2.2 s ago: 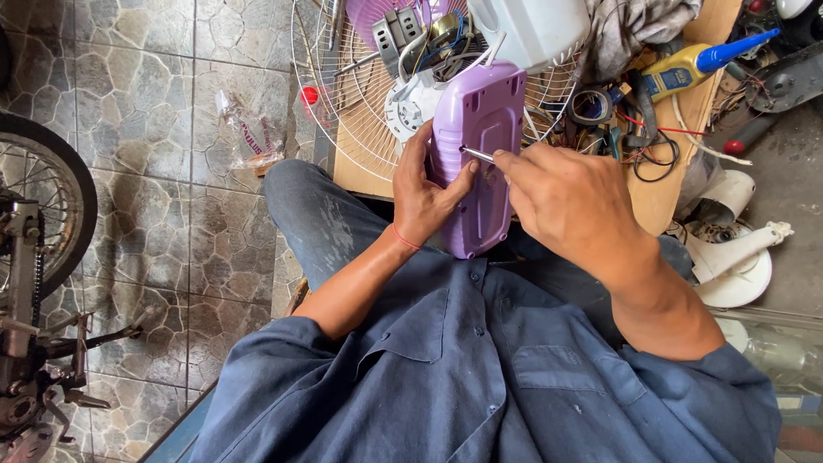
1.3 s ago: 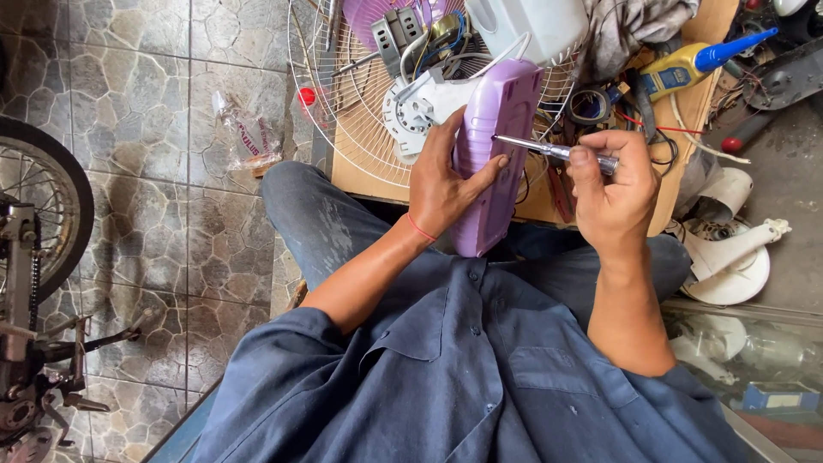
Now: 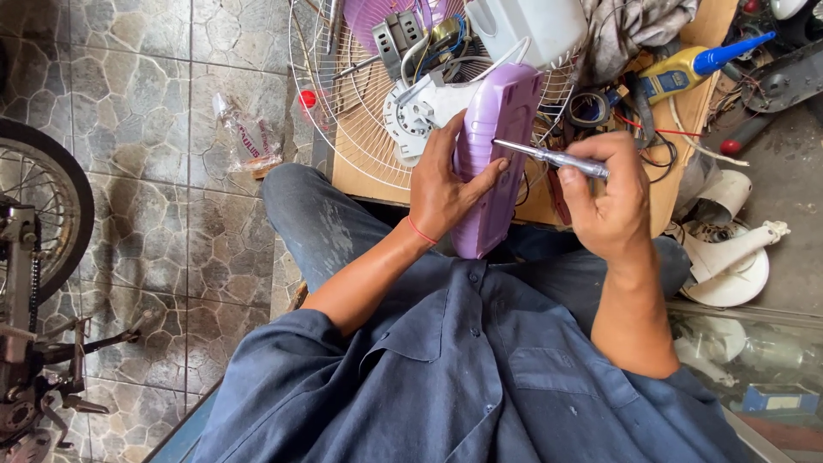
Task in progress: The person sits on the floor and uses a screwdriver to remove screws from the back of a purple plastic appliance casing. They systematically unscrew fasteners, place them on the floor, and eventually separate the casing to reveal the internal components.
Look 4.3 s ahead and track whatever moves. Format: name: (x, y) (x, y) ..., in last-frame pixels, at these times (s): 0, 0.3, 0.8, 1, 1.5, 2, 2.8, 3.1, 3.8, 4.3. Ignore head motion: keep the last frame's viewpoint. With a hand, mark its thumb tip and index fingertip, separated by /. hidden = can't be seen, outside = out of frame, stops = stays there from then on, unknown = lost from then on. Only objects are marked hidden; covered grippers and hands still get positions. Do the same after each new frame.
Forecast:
purple plastic fan base: (496, 157) (491, 158) (490, 160) (491, 160) (493, 162) (494, 162) (493, 165) (491, 165) (495, 165) (468, 171)
clear-handled tester screwdriver: (553, 157) (552, 156) (548, 160) (551, 156) (551, 150) (545, 153) (531, 151) (515, 145) (538, 154) (550, 158)
left hand: (505, 163)/(463, 110) (502, 163)/(466, 112) (502, 166)/(466, 113) (502, 164)/(466, 113) (503, 162)/(467, 111) (504, 162)/(468, 110) (508, 163)/(469, 111) (507, 164)/(466, 111) (508, 164)/(469, 110) (431, 141)/(435, 129)
right hand: (570, 160)/(575, 147) (572, 178)/(585, 152) (559, 173)/(567, 155) (569, 160)/(577, 169) (560, 151)/(561, 174) (561, 138)/(542, 172) (542, 147)/(533, 170) (543, 153)/(530, 149) (534, 172)/(525, 141) (557, 172)/(547, 148)

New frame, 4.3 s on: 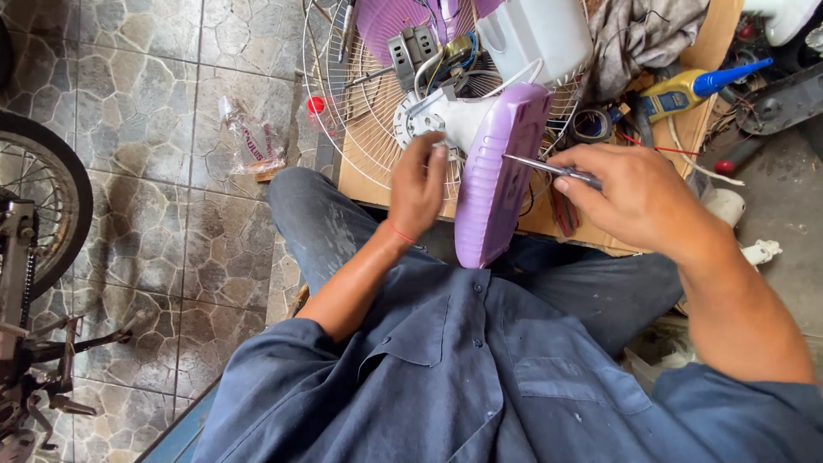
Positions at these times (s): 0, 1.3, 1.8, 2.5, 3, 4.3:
clear-handled tester screwdriver: (557, 170) (526, 181) (513, 183) stops
left hand: (441, 149)/(445, 138) (387, 64)/(382, 55) (374, 68)/(380, 75) (372, 59)/(371, 59) (375, 57)/(369, 57) (365, 75)/(377, 80)
right hand: (564, 184)/(554, 160) (509, 199)/(515, 182) (502, 199)/(504, 189) (502, 192)/(503, 189) stops

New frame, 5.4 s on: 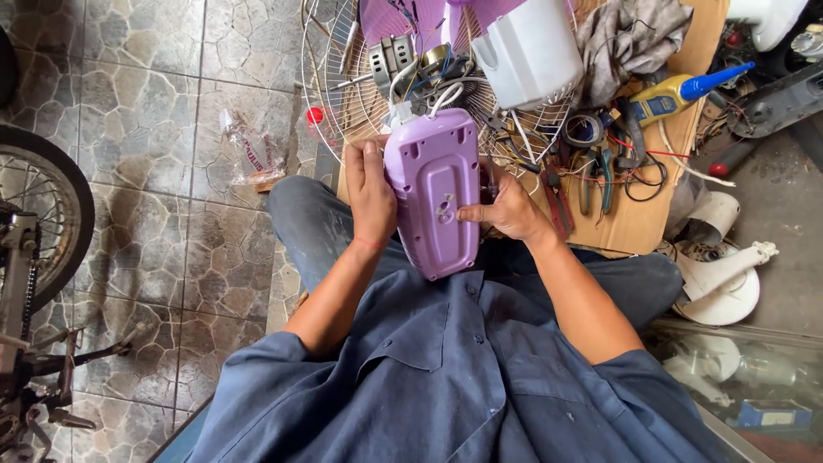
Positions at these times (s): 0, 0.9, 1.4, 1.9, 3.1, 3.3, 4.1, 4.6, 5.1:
purple plastic fan base: (436, 192) (450, 104) (458, 100) (456, 98) (452, 83) (454, 81) (462, 87) (446, 94) (442, 103)
clear-handled tester screwdriver: hidden (499, 73) (530, 97) (502, 166) (528, 169) (529, 167) (562, 139) (570, 151) (550, 162)
small metal screw: hidden hidden hidden hidden (491, 182) (492, 183) hidden hidden (520, 168)
left hand: (368, 144)/(384, 149) (375, 47)/(394, 49) (400, 87)/(410, 88) (479, 201)/(477, 190) (451, 123)/(431, 96) (455, 114)/(434, 101) (483, 140)/(455, 118) (470, 156)/(440, 126) (470, 166)/(439, 132)
right hand: (448, 216)/(452, 173) (475, 110)/(466, 86) (501, 112)/(503, 92) (484, 192)/(477, 188) (499, 187)/(498, 179) (501, 182)/(499, 179) (528, 148)/(535, 152) (546, 163)/(549, 163) (521, 170)/(525, 163)

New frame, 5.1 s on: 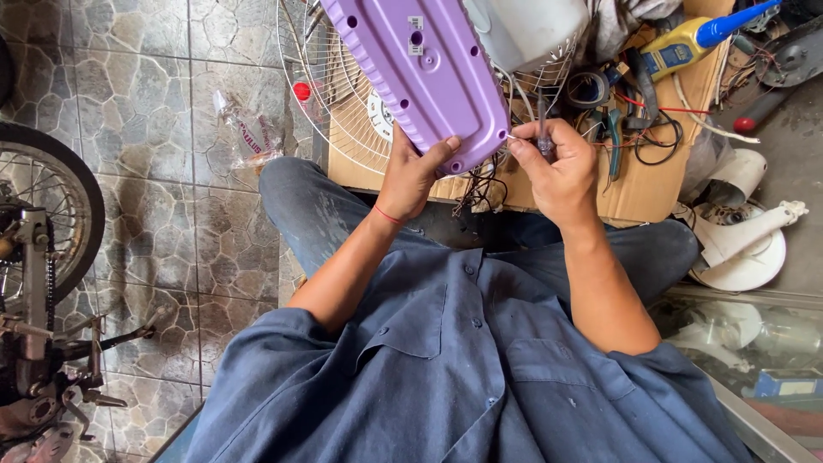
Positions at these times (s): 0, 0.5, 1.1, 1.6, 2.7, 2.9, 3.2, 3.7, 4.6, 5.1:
clear-handled tester screwdriver: (543, 129) (521, 144) (556, 140) (586, 152) (561, 158) (555, 159) (556, 159) (554, 157) (551, 151) (550, 151)
right hand: (512, 139)/(516, 131) (506, 136)/(507, 133) (559, 163)/(571, 115) (595, 155)/(619, 147) (568, 158)/(577, 154) (559, 164)/(564, 160) (562, 163)/(568, 161) (556, 159)/(564, 156) (550, 157)/(566, 129) (559, 154)/(579, 133)

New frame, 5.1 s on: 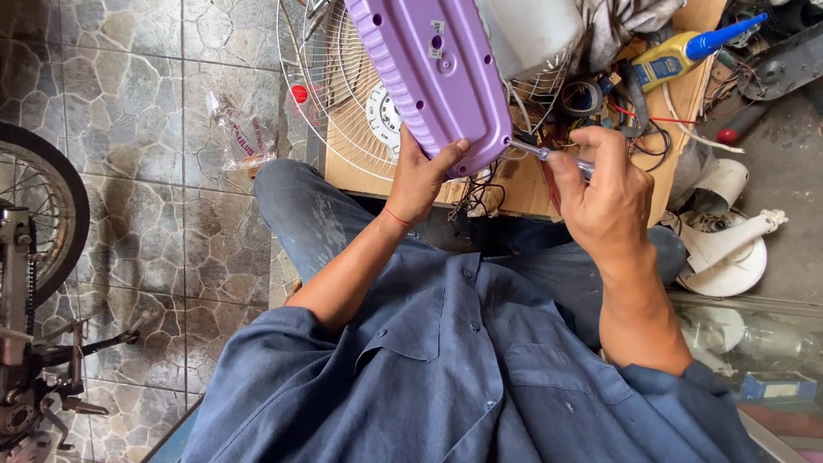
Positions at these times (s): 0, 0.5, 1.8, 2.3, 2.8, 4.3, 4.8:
purple plastic fan base: (437, 72) (441, 71) (456, 78) stops
clear-handled tester screwdriver: (550, 156) (552, 153) (530, 175) (527, 171) (525, 171) (513, 165) (514, 163)
left hand: (462, 141)/(427, 113) (468, 141)/(432, 113) (478, 155)/(441, 133) stops
right hand: (560, 159)/(579, 139) (561, 159)/(569, 147) (543, 189)/(544, 175) (542, 170)/(540, 177) (538, 170)/(530, 187) (532, 180)/(522, 169) (541, 178)/(527, 167)

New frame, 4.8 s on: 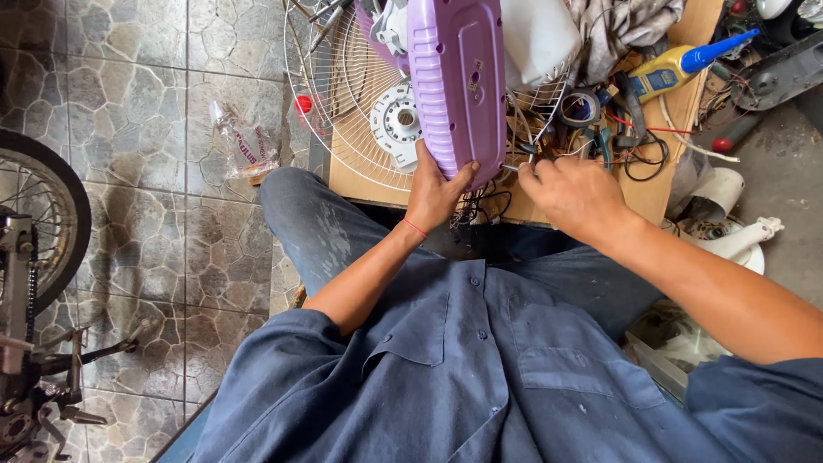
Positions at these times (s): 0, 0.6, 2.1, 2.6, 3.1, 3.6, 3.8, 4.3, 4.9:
purple plastic fan base: (459, 85) (459, 86) (454, 88) (454, 88) (454, 88) (444, 88) (434, 81) (431, 67) (438, 74)
clear-handled tester screwdriver: (516, 168) (524, 170) (522, 157) (505, 179) (505, 181) (505, 186) (507, 185) (517, 168) (461, 175)
small metal screw: hidden hidden hidden hidden (475, 194) (478, 189) (478, 183) (484, 171) hidden
left hand: (478, 159)/(444, 140) (481, 159)/(443, 140) (398, 140)/(397, 139) (427, 174)/(429, 169) (464, 189)/(452, 169) (464, 159)/(432, 135) (450, 150)/(423, 126) (442, 127)/(421, 110) (454, 139)/(430, 120)
right hand: (542, 183)/(529, 172) (535, 175)/(530, 175) (527, 176)/(523, 157) (482, 197)/(480, 184) (480, 199)/(481, 191) (481, 196)/(484, 190) (483, 190)/(483, 186) (491, 175)/(492, 172) (477, 166)/(468, 164)

